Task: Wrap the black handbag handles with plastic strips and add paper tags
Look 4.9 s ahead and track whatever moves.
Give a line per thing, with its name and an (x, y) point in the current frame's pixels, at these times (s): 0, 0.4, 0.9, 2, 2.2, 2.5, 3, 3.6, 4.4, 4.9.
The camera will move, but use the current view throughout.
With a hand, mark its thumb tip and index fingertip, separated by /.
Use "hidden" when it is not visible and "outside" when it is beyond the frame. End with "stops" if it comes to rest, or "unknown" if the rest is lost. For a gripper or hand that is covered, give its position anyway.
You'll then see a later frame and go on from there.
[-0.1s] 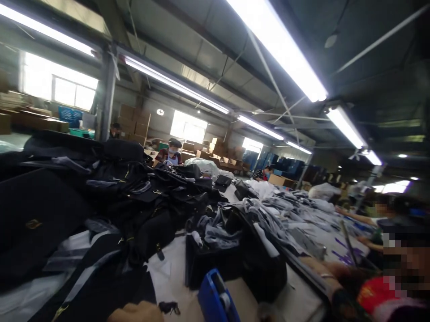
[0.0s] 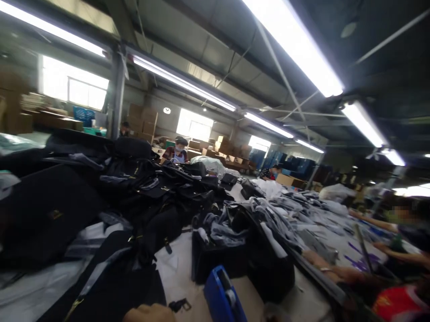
black handbag with gold zipper: (107, 288) (107, 288) (107, 288) outside outside outside outside outside outside outside

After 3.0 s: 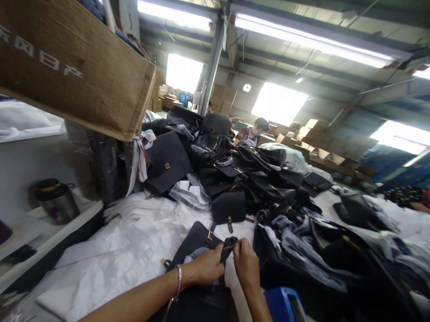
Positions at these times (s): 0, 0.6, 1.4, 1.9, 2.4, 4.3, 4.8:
black handbag with gold zipper: (200, 288) (196, 292) (201, 289) (204, 289) (201, 288) outside outside
left hand: (221, 268)/(226, 252) (215, 283)/(216, 280) (214, 252)/(213, 253) (217, 266)/(218, 257) (228, 256)/(224, 255) (178, 269)/(180, 255) outside/(138, 306)
right hand: (239, 244)/(236, 249) (234, 252)/(230, 251) (240, 261)/(242, 269) (244, 267)/(240, 264) (237, 261)/(233, 257) outside unknown

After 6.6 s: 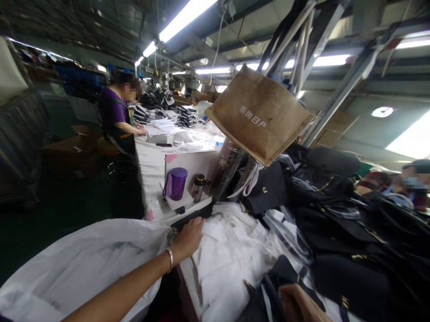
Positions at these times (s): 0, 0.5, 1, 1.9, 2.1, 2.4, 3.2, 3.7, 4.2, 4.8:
black handbag with gold zipper: (276, 304) (271, 288) (267, 270) stops
left hand: (199, 234)/(205, 223) (204, 235)/(205, 236) (199, 234)/(204, 224) (204, 235)/(208, 235) (204, 234)/(209, 233) (229, 243)/(232, 228) (215, 230)/(210, 237) (218, 237)/(214, 246) (211, 231)/(209, 236) (219, 304)/(223, 292)

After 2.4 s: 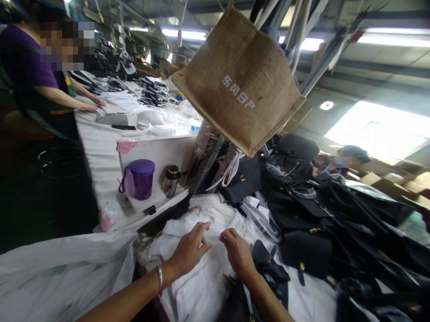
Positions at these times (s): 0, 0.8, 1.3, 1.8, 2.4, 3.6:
left hand: (209, 244)/(212, 226) (193, 230)/(187, 239) (197, 239)/(192, 249) (189, 232)/(186, 237) (200, 314)/(204, 300) (205, 271)/(203, 293)
right hand: (224, 238)/(219, 242) (229, 258)/(224, 239) (220, 261)/(213, 243) (226, 281)/(224, 279) (224, 277)/(222, 279) (219, 291)/(215, 297)

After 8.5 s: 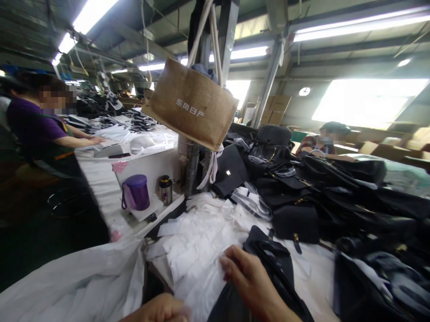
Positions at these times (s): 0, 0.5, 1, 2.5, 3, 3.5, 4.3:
translucent white plastic strip: (205, 288) hidden hidden (228, 266) (229, 261) (236, 294) (225, 288)
right hand: (226, 256)/(226, 265) (234, 229)/(226, 222) (233, 231)/(227, 223) unknown

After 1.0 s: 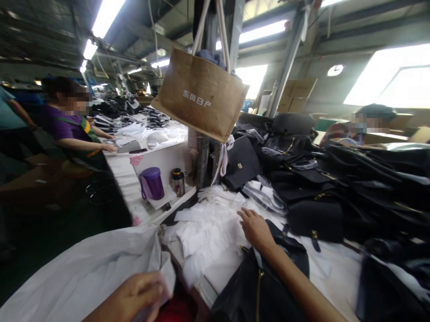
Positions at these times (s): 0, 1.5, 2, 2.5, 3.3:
translucent white plastic strip: hidden (236, 256) (236, 251) (241, 282) (231, 276)

